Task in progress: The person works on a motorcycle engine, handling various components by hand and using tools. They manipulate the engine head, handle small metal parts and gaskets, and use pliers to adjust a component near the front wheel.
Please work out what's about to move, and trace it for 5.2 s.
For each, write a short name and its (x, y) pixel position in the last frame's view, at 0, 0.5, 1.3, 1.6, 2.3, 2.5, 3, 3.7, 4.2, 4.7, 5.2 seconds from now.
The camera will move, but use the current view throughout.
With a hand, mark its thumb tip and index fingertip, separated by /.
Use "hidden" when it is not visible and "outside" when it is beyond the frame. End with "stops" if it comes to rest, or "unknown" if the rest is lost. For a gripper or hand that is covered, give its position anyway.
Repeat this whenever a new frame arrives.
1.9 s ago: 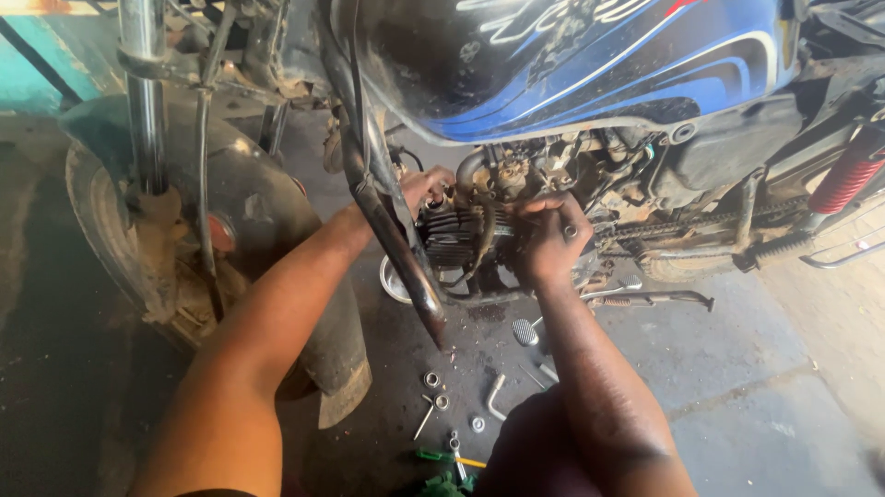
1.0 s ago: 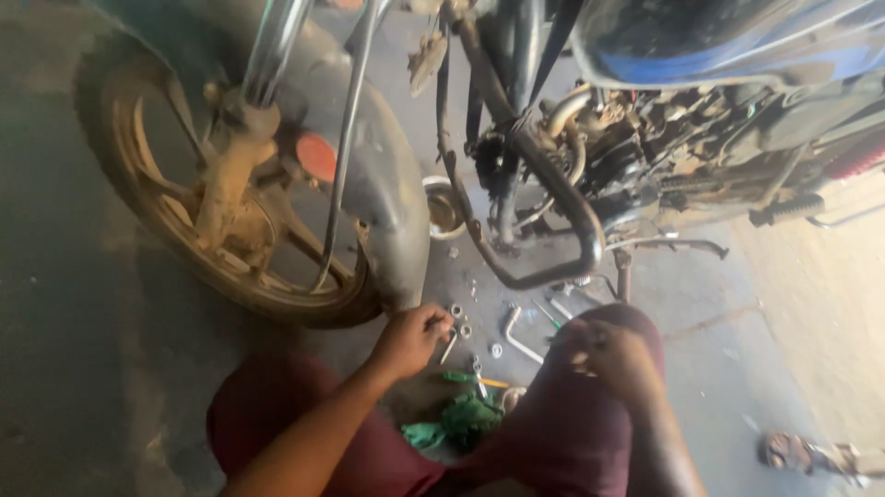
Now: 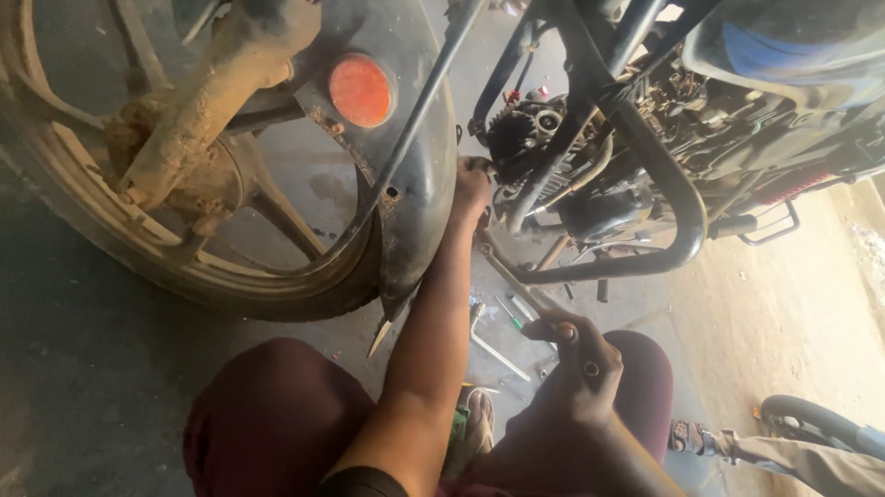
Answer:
small offset ring spanner: hidden hidden (475, 344) (478, 283) (483, 175) hidden hidden hidden hidden hidden hidden
left hand: (482, 163)/(489, 170) (488, 168)/(498, 167) (440, 182)/(432, 171) (452, 204)/(447, 199) (469, 171)/(468, 163) (490, 167)/(490, 158) (488, 167)/(487, 162) (484, 169)/(490, 161) (486, 166)/(489, 160) (476, 167)/(485, 154) (483, 159)/(485, 155)
right hand: (565, 323)/(548, 314) (567, 322)/(549, 312) (523, 361)/(491, 356) (504, 328)/(508, 311) (484, 215)/(486, 204) (477, 218)/(486, 204) (475, 208)/(473, 200) (459, 188)/(458, 181) (483, 222)/(479, 214) (462, 203)/(462, 195) (454, 199)/(453, 191)

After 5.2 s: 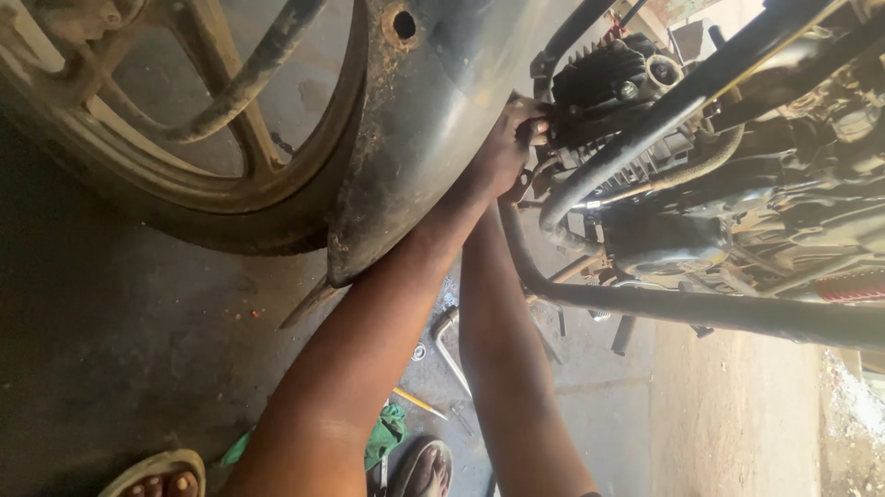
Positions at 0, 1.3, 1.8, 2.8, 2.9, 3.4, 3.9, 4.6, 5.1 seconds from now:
small offset ring spanner: hidden (543, 159) (541, 154) (533, 156) (533, 155) (536, 155) (530, 150) (521, 146) (525, 133)
left hand: (539, 118)/(544, 112) (561, 127)/(564, 110) (557, 126)/(537, 101) (536, 114)/(541, 104) (535, 116)/(539, 104) (532, 118)/(537, 103) (520, 103)/(510, 108) (511, 108)/(517, 95) (514, 113)/(520, 86)
right hand: (473, 173)/(474, 164) (531, 222)/(534, 195) (535, 221)/(535, 198) (531, 220)/(527, 201) (532, 220)/(528, 199) (535, 223)/(530, 201) (529, 220)/(518, 192) (519, 206)/(504, 207) (514, 195)/(504, 191)

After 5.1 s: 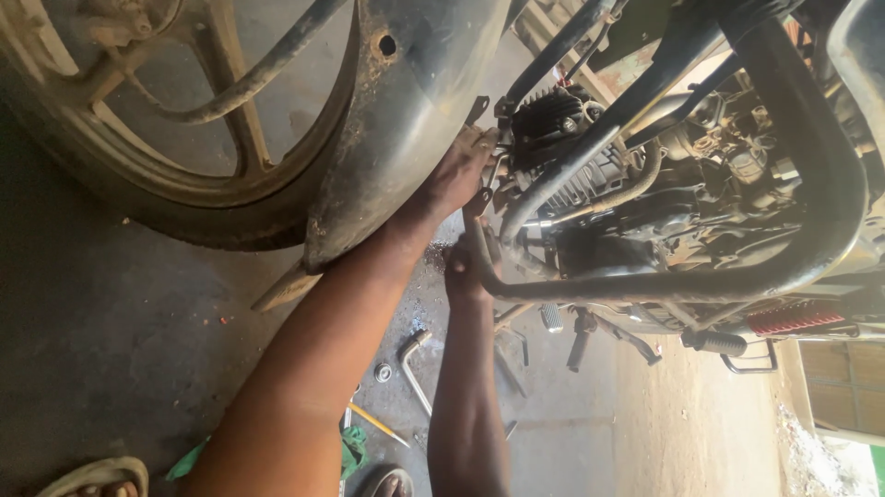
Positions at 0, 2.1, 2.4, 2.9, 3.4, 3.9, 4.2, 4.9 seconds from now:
red-handled pliers: hidden (444, 486) (444, 486) outside (457, 397) (339, 312) (313, 326) (324, 334)
small offset ring spanner: (494, 173) hidden hidden hidden (427, 192) (427, 192) (420, 196) (407, 203)

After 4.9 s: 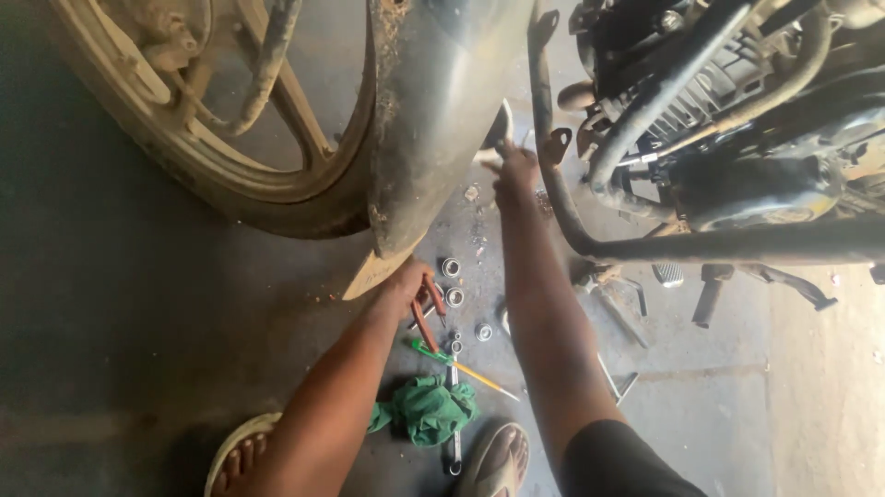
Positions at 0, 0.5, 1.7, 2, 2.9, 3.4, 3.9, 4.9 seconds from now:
red-handled pliers: (425, 301) (408, 268) (428, 274) (431, 270) (433, 271) (455, 265) (465, 247) (471, 164)
small offset ring spanner: (491, 164) (464, 188) (467, 204) (459, 202) (494, 234) (495, 226) (496, 219) (520, 107)
left hand: (428, 269)/(422, 267) (413, 276)/(396, 246) (440, 270)/(436, 277) (440, 265)/(439, 274) (445, 263)/(448, 271) (471, 247)/(444, 243) (483, 236)/(464, 217) (510, 169)/(505, 134)
right hand: (507, 139)/(509, 146) (454, 207)/(455, 207) (459, 215)/(460, 204) (455, 215)/(455, 199) (457, 243)/(461, 235) (453, 306)/(465, 245) (506, 246)/(503, 215) (522, 166)/(523, 133)

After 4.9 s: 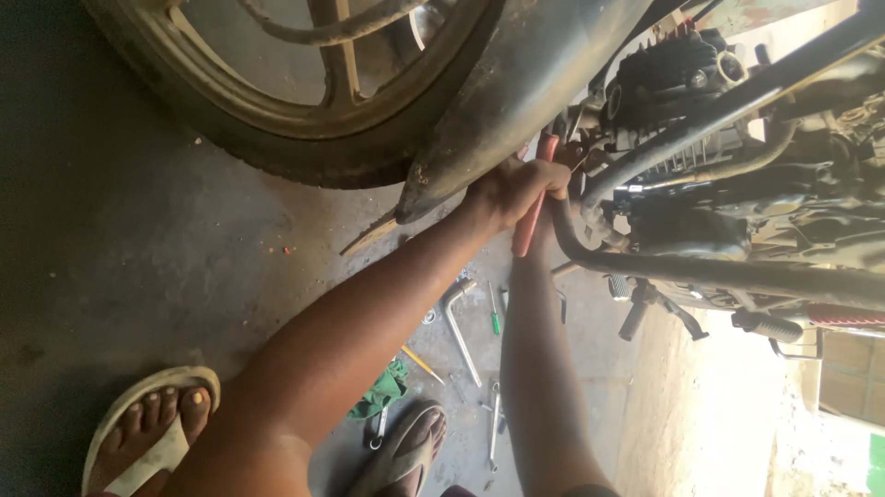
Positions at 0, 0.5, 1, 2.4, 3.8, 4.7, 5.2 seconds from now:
red-handled pliers: (541, 173) (552, 172) (557, 170) (553, 174) (535, 185) (610, 152) (619, 151)
small offset ring spanner: (577, 120) (583, 125) (593, 128) hidden (598, 115) (614, 123) (619, 129)
left hand: (559, 184)/(552, 142) (565, 188)/(561, 132) (564, 184)/(565, 146) (565, 195)/(548, 166) (546, 202)/(538, 154) (625, 177)/(594, 132) (633, 170)/(610, 190)
right hand: (546, 177)/(554, 143) (551, 179)/(554, 145) (573, 179)/(565, 148) (534, 195)/(512, 170) (572, 142)/(559, 131) (601, 178)/(585, 143) (609, 185)/(594, 141)

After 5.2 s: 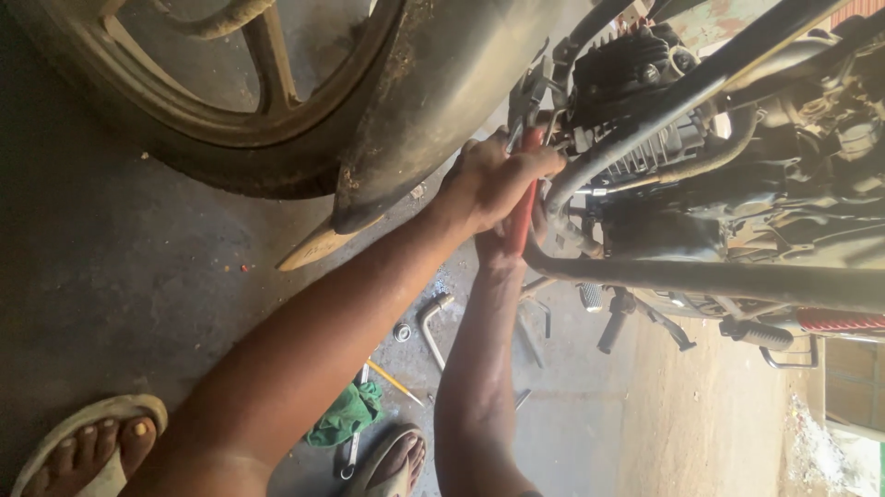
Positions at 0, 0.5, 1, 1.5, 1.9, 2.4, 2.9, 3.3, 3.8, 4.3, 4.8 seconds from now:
red-handled pliers: (527, 146) (540, 167) (556, 142) (560, 120) (589, 146) (532, 176) (404, 272) (379, 285) (299, 298) stops
small offset ring spanner: (552, 124) hidden hidden hidden hidden hidden (427, 187) (413, 195) (396, 207) (415, 206) hidden
left hand: (553, 165)/(543, 187) (568, 151)/(554, 183) (566, 103)/(570, 133) (568, 60)/(602, 120) (606, 93)/(594, 154) (554, 188)/(543, 197) (416, 267)/(421, 269) (370, 288)/(392, 288) (381, 238)/(365, 202) (374, 218)/(366, 211) (465, 157)/(460, 146)
right hand: (547, 183)/(530, 139) (541, 198)/(534, 160) (526, 204)/(544, 171) (539, 206)/(527, 193) (536, 200)/(530, 201) (542, 208)/(519, 171) (436, 233)/(439, 217) (429, 216)/(399, 210) (424, 209)/(406, 204) (422, 194)/(427, 189) (397, 213)/(399, 209)

